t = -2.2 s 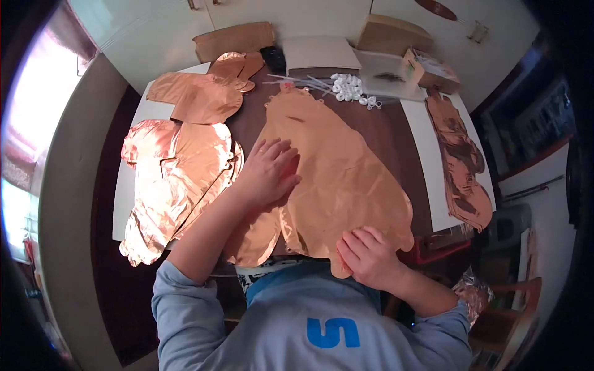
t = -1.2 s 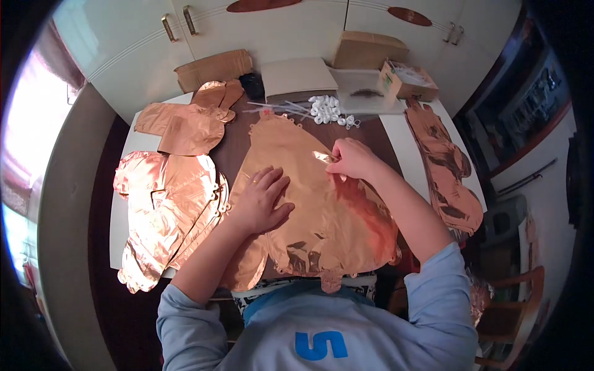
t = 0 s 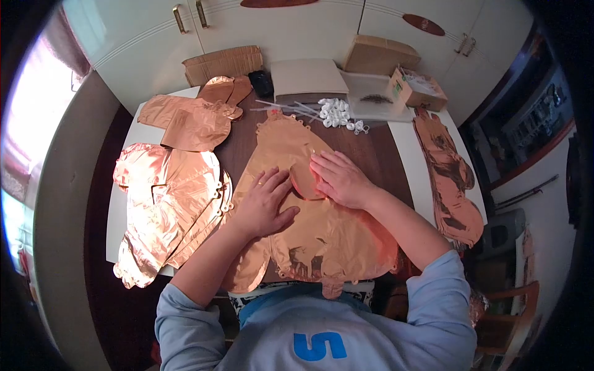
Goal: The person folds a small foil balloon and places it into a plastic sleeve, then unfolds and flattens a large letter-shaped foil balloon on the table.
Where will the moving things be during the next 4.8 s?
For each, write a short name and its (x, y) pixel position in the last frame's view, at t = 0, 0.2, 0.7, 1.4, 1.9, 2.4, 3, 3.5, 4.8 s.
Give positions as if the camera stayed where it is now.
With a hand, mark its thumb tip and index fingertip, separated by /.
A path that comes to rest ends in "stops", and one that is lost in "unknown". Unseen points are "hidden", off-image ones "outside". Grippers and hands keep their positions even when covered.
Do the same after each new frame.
large rose-gold letter-shaped foil balloon: (304, 206) (304, 205) (298, 206) (309, 212) (317, 213) (313, 216) stops
left hand: (295, 210)/(291, 179) (294, 210)/(291, 178) (276, 202)/(273, 179) (303, 205)/(306, 187) (306, 224)/(307, 187) stops
right hand: (317, 187)/(312, 163) (317, 191)/(312, 163) (316, 196)/(310, 165) (330, 196)/(330, 158) (365, 282)/(352, 284) (356, 272)/(352, 269) (348, 282)/(351, 275) (334, 280)/(331, 270) (326, 259)/(330, 228)

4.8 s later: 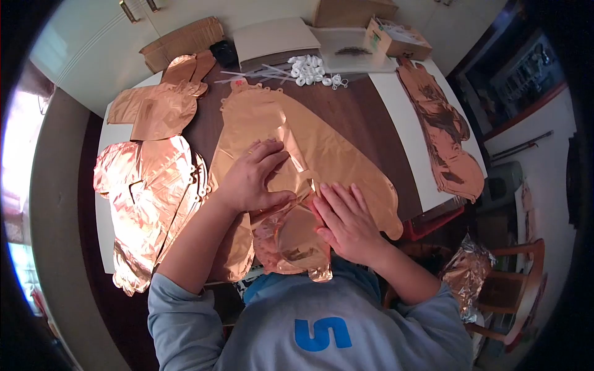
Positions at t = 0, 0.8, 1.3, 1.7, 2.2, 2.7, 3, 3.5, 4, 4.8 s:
large rose-gold letter-shaped foil balloon: (293, 182) (294, 183) (296, 183) (298, 184) (295, 184) (295, 185) (295, 183) (289, 180) (289, 179) (267, 184)
left hand: (289, 195)/(286, 153) (295, 191)/(287, 157) (316, 194)/(289, 161) (315, 197)/(289, 152) (314, 196)/(288, 156) (313, 189)/(289, 154) (310, 191)/(290, 155) (301, 182)/(288, 158) (300, 183)/(290, 153) (272, 169)/(274, 153)
right hand: (318, 232)/(318, 197) (318, 241)/(316, 199) (320, 246)/(316, 206) (338, 250)/(325, 223) (333, 256)/(325, 240) (334, 257)/(326, 241) (342, 260)/(330, 243) (378, 225)/(373, 235) (384, 202)/(402, 197) (306, 174)/(306, 160)

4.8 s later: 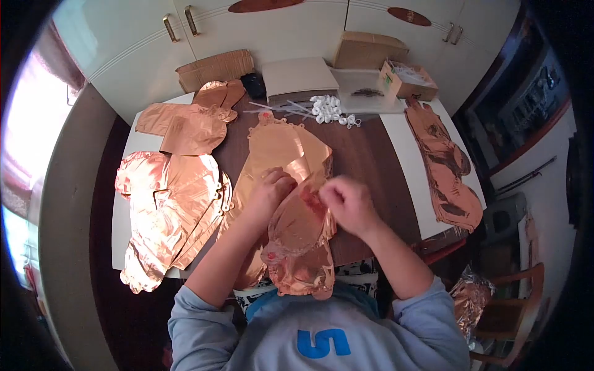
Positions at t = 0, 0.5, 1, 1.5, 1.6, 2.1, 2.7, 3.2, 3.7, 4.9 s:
left hand: (290, 194)/(294, 180) (296, 204)/(306, 180) (296, 241)/(308, 228) (270, 171)/(274, 159) (273, 155)/(276, 146) (291, 135)/(298, 126) (292, 135)/(299, 125) (292, 132)/(294, 120) (295, 134)/(295, 120) (304, 159)/(303, 138)
right hand: (320, 199)/(322, 188) (310, 185)/(303, 165) (307, 177)/(305, 158) (294, 183)/(299, 155) (295, 180)/(298, 154) (301, 182)/(301, 153) (299, 184)/(303, 150) (295, 185)/(300, 151) (291, 182)/(299, 148) (285, 182)/(296, 147)

